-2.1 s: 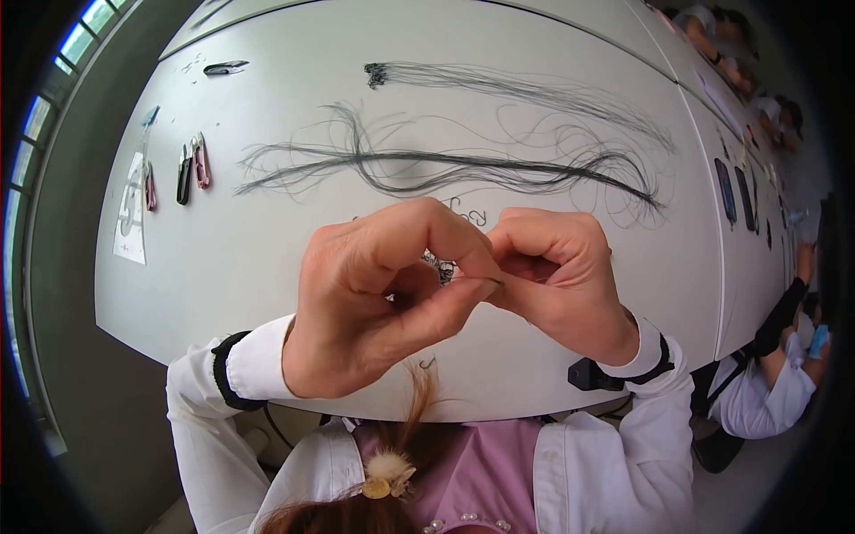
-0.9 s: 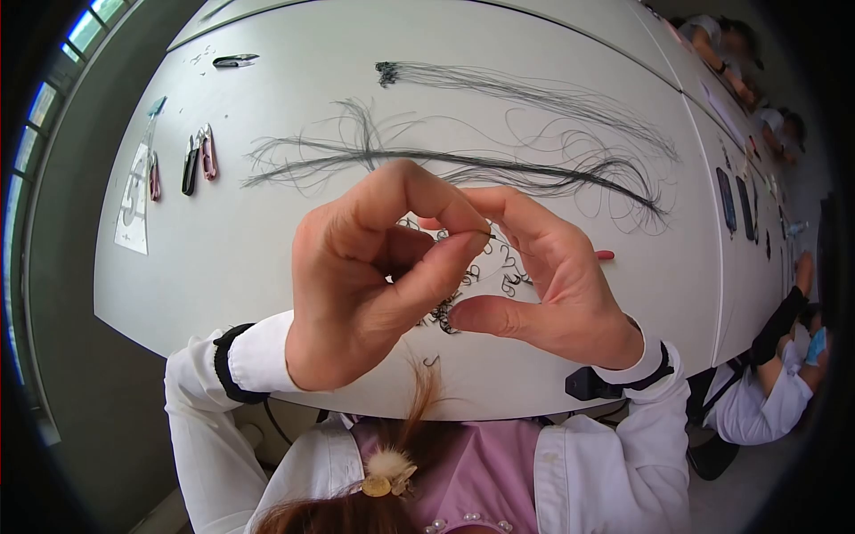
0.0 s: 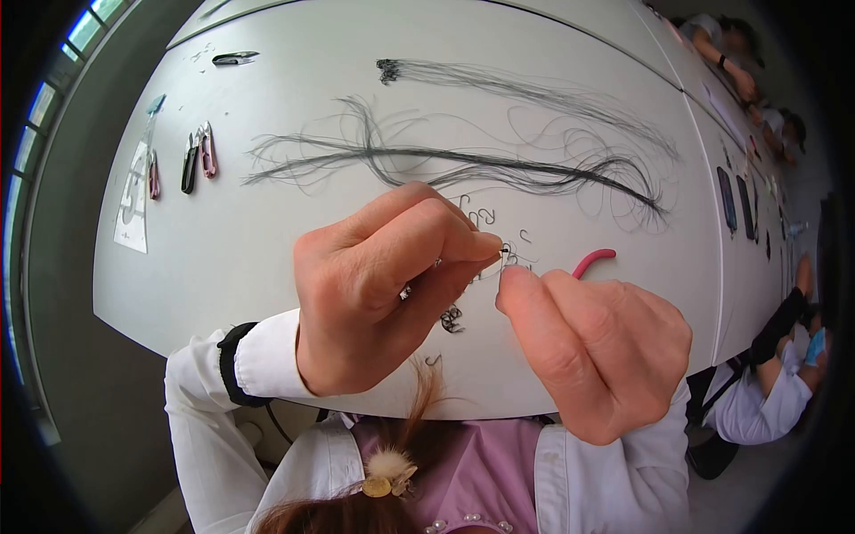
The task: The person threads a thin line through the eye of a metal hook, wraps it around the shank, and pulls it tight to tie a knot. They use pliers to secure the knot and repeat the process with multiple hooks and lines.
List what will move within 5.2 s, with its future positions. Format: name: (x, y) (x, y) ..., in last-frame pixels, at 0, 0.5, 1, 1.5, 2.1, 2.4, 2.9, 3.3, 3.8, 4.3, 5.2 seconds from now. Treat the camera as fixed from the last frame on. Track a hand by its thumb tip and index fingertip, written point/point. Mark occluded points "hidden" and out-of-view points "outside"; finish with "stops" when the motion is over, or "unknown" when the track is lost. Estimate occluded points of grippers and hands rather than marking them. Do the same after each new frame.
small metal fishing hook: (501, 250) (509, 270) (490, 245) (492, 244) (505, 264) (507, 268) (496, 247) (494, 235) (492, 233) (497, 236) (495, 241)
thin dark fishing line: (502, 264) (521, 248) (512, 262) (504, 259) (515, 252) (507, 255) (506, 266) (510, 253) (496, 240) (497, 248) (495, 255)
left hand: (457, 258)/(465, 251) (468, 271)/(478, 272) (445, 251)/(460, 247) (444, 242)/(460, 243) (463, 265)/(466, 267) (464, 269)/(473, 270) (456, 243)/(464, 241) (472, 229)/(463, 223) (465, 228)/(457, 224) (467, 247)/(466, 241) (466, 252)/(466, 246)
right hand: (529, 296)/(525, 275) (551, 231)/(556, 219) (489, 263)/(493, 253) (523, 301)/(500, 282) (547, 241)/(549, 224) (519, 235)/(519, 231) (475, 267)/(478, 266) (499, 256)/(487, 235) (509, 247)/(512, 233) (520, 249)/(526, 240) (521, 248)/(526, 235)

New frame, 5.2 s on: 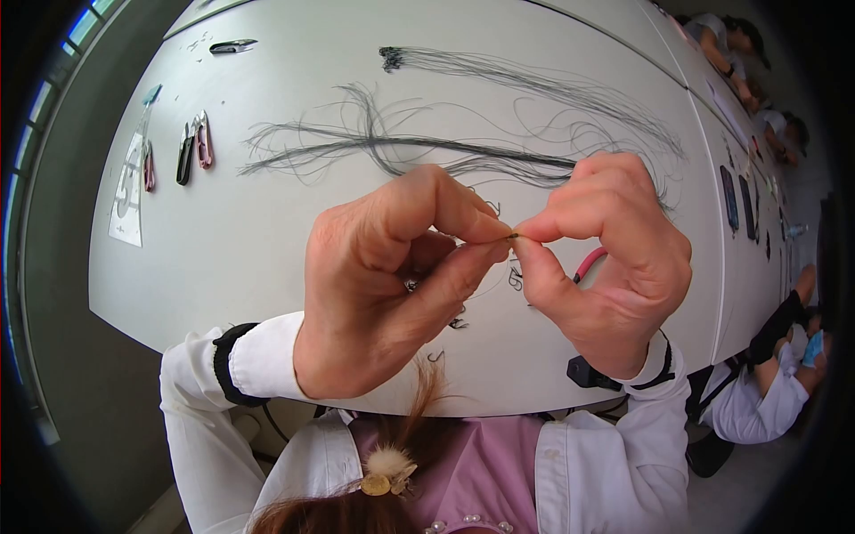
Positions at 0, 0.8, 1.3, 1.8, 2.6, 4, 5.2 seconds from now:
small metal fishing hook: (512, 236) (513, 241) (509, 236) (509, 236) (510, 235) (511, 243) (469, 139)
thin dark fishing line: (512, 251) (515, 252) (514, 250) (514, 251) (513, 249) (513, 256) (451, 206)
left hand: (481, 248)/(481, 241) (478, 249)/(476, 245) (485, 248)/(479, 246) (489, 249)/(477, 248) (490, 248)/(478, 246) (494, 256)/(482, 254) (459, 160)/(439, 157)
right hand: (536, 243)/(545, 230) (534, 248)/(540, 236) (535, 239)/(537, 230) (536, 235)/(536, 228) (539, 233)/(539, 226) (533, 244)/(533, 239) (459, 240)/(442, 227)

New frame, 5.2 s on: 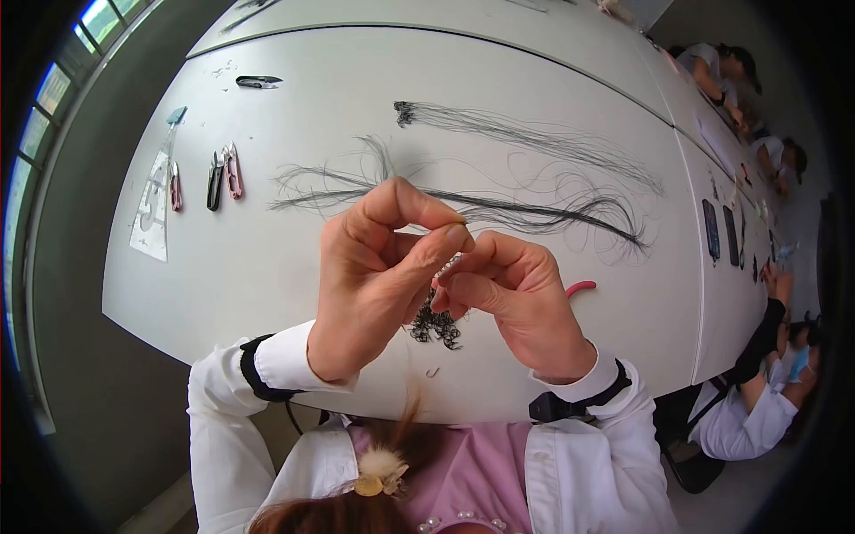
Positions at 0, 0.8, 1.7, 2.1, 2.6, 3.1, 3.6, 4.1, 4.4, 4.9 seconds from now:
small metal fishing hook: (465, 224) (488, 227) (485, 233) (495, 241) (506, 246) (501, 252) (501, 253) (501, 251) (471, 223) (461, 214)
thin dark fishing line: (452, 264) (484, 250) (499, 243) (509, 242) (512, 248) (505, 255) (504, 257) (504, 254) (483, 223) (472, 220)
left hand: (458, 238)/(446, 235) (456, 234)/(463, 231) (467, 233)/(466, 234) (474, 242)/(468, 238) (493, 249)/(490, 249) (483, 250)/(488, 252) (485, 251)/(489, 254) (487, 250)/(484, 256) (456, 229)/(458, 231) (445, 223)/(448, 224)
right hand: (456, 285)/(445, 275) (502, 288)/(485, 260) (503, 279)/(497, 269) (511, 255)/(523, 230) (522, 248)/(530, 246) (521, 252)/(526, 248) (520, 256)/(526, 251) (520, 249)/(525, 247) (501, 250)/(515, 217) (451, 265)/(435, 246)

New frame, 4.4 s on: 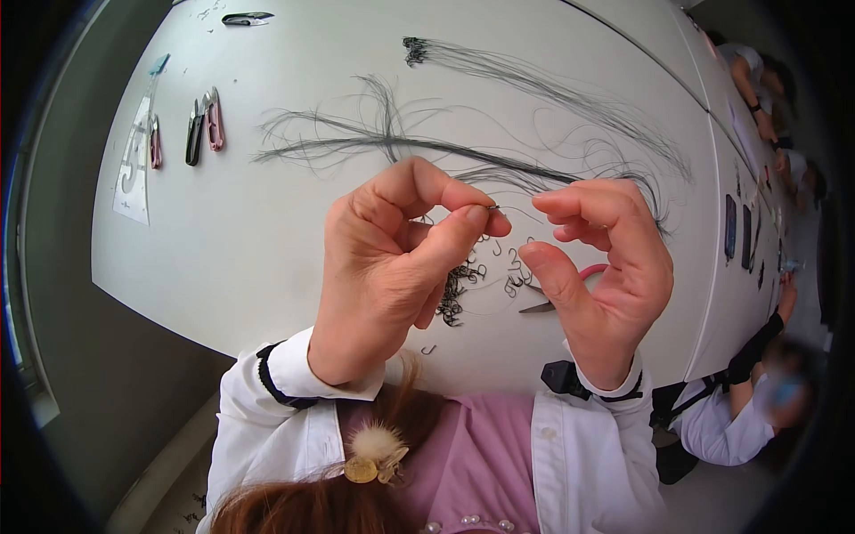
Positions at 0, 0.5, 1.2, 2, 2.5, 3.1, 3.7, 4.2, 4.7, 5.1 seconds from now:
small metal fishing hook: (492, 207) (480, 193) (504, 213) (526, 251) (516, 233) (490, 211) (516, 244) (524, 253) (519, 244) (516, 237)
thin dark fishing line: (508, 210) (493, 201) (500, 241) (531, 231) (532, 246) (486, 232) (520, 250) (527, 241) (532, 257) (525, 249)
left hand: (471, 213)/(474, 216) (457, 202)/(461, 205) (471, 224)/(477, 218) (503, 255)/(498, 257) (493, 239)/(490, 242) (458, 216)/(463, 210) (489, 251)/(478, 253) (491, 249)/(492, 257) (479, 243)/(487, 243) (489, 237)/(483, 229)
right hand: (525, 245)/(550, 207) (460, 256)/(442, 227) (531, 280)/(516, 258) (556, 217)/(553, 200) (522, 221)/(524, 226) (509, 267)/(498, 250) (549, 260)/(539, 241) (553, 234)/(550, 213) (524, 230)/(522, 224) (505, 249)/(504, 239)

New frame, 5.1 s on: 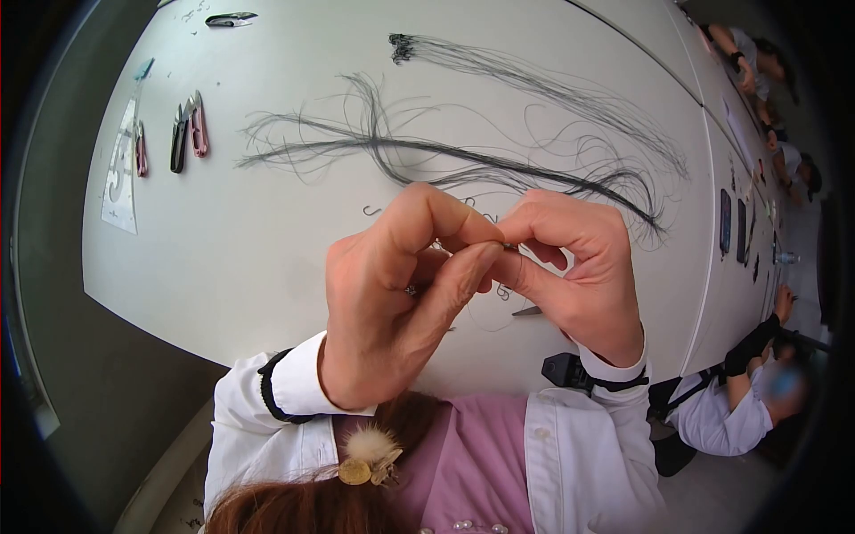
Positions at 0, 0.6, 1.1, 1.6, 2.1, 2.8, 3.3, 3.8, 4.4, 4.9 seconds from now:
small metal fishing hook: (508, 246) (503, 239) (503, 243) (502, 246) (473, 206) (470, 207) (502, 244) (509, 257) (476, 221) (497, 244)
thin dark fishing line: (517, 258) (507, 243) (507, 247) (506, 249) (498, 205) (475, 231) (504, 254) (514, 239) (475, 238) (505, 260)
left hand: (479, 247)/(473, 237) (473, 242)/(469, 235) (490, 244)/(480, 249) (484, 246)/(479, 248) (454, 205)/(459, 217) (436, 212)/(443, 212) (470, 252)/(463, 248) (473, 248)/(479, 257) (446, 230)/(445, 227) (445, 246)/(460, 246)
right hand: (496, 256)/(495, 246) (514, 248)/(529, 244) (522, 250)/(533, 251) (523, 251)/(537, 249) (469, 270)/(477, 233) (504, 261)/(489, 261) (520, 269)/(527, 254) (528, 229)/(540, 207) (491, 263)/(497, 247) (492, 288)/(501, 272)

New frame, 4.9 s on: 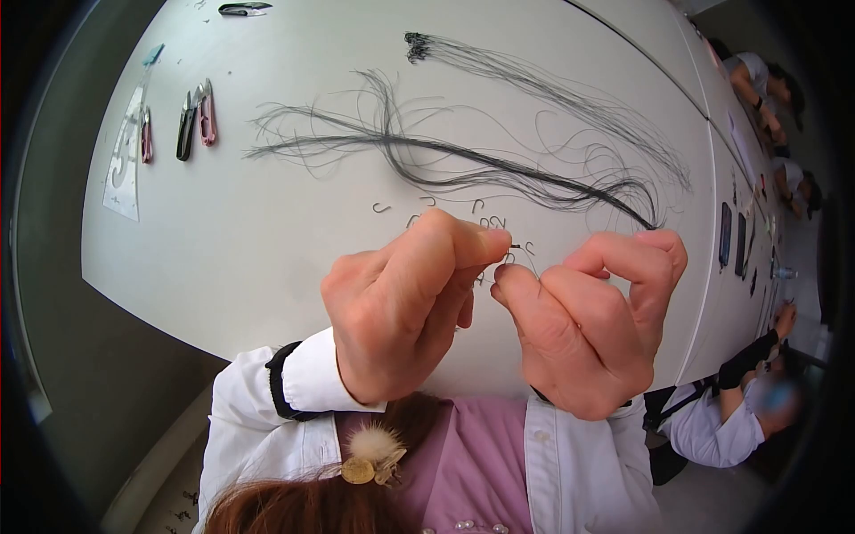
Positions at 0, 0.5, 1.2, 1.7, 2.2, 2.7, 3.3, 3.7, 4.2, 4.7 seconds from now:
small metal fishing hook: (512, 246) (523, 260) (522, 262) (511, 249) (481, 205) (418, 138) (577, 125) (612, 193) (606, 195) (602, 197)
thin dark fishing line: (520, 262) (528, 264) (527, 274) (521, 266) (497, 265) (402, 308) (585, 142) (614, 198) (608, 200) (603, 201)
left hand: (460, 246)/(476, 246) (473, 255)/(492, 261) (477, 259)/(488, 268) (483, 245)/(481, 243) (456, 213)/(452, 211) (404, 131)/(413, 147) (563, 121)/(557, 118) (578, 178)/(584, 171) (594, 196)/(584, 187) (578, 190)/(573, 178)
right hand: (504, 289)/(516, 273) (542, 270)/(553, 246) (529, 250)/(540, 242) (506, 252)/(515, 253) (518, 339)/(528, 331) (452, 465)/(460, 459) (661, 319)/(705, 267) (622, 221)/(636, 201) (626, 203)/(640, 202) (615, 202)/(633, 196)

